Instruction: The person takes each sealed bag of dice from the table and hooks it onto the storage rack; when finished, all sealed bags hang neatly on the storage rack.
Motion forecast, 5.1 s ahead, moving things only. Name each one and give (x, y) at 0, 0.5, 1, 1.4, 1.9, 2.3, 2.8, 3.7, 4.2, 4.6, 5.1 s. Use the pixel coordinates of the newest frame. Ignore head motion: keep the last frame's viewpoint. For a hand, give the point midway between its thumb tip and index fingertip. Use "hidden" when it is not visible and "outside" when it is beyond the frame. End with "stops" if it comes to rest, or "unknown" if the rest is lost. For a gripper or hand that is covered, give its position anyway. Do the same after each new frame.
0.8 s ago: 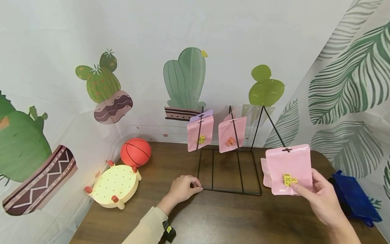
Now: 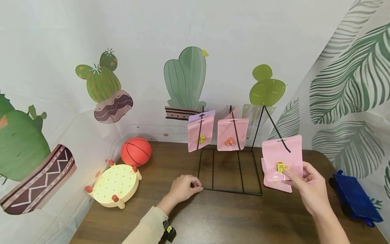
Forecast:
pink sealed bag of yellow dice: (283, 159) (273, 141) (266, 128) (266, 129) (263, 126) stops
pink sealed bag of yellow dice: (275, 180) (275, 180) (275, 180) (275, 180) (275, 180) (275, 180) (275, 174) (278, 178) (283, 180) (286, 181) (289, 182)
right hand: (289, 168) (279, 152) (272, 140) (271, 144) (280, 155) (288, 167) (286, 171) (288, 174) (291, 178) (292, 181) (297, 182)

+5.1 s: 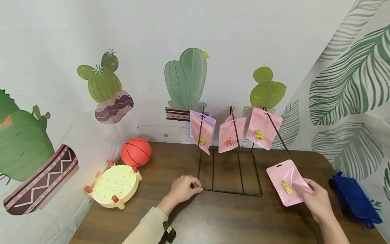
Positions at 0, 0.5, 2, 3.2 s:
pink sealed bag of yellow dice: (289, 182) (293, 178) (290, 171) (272, 140)
right hand: (297, 183) (302, 182) (300, 176) (279, 145)

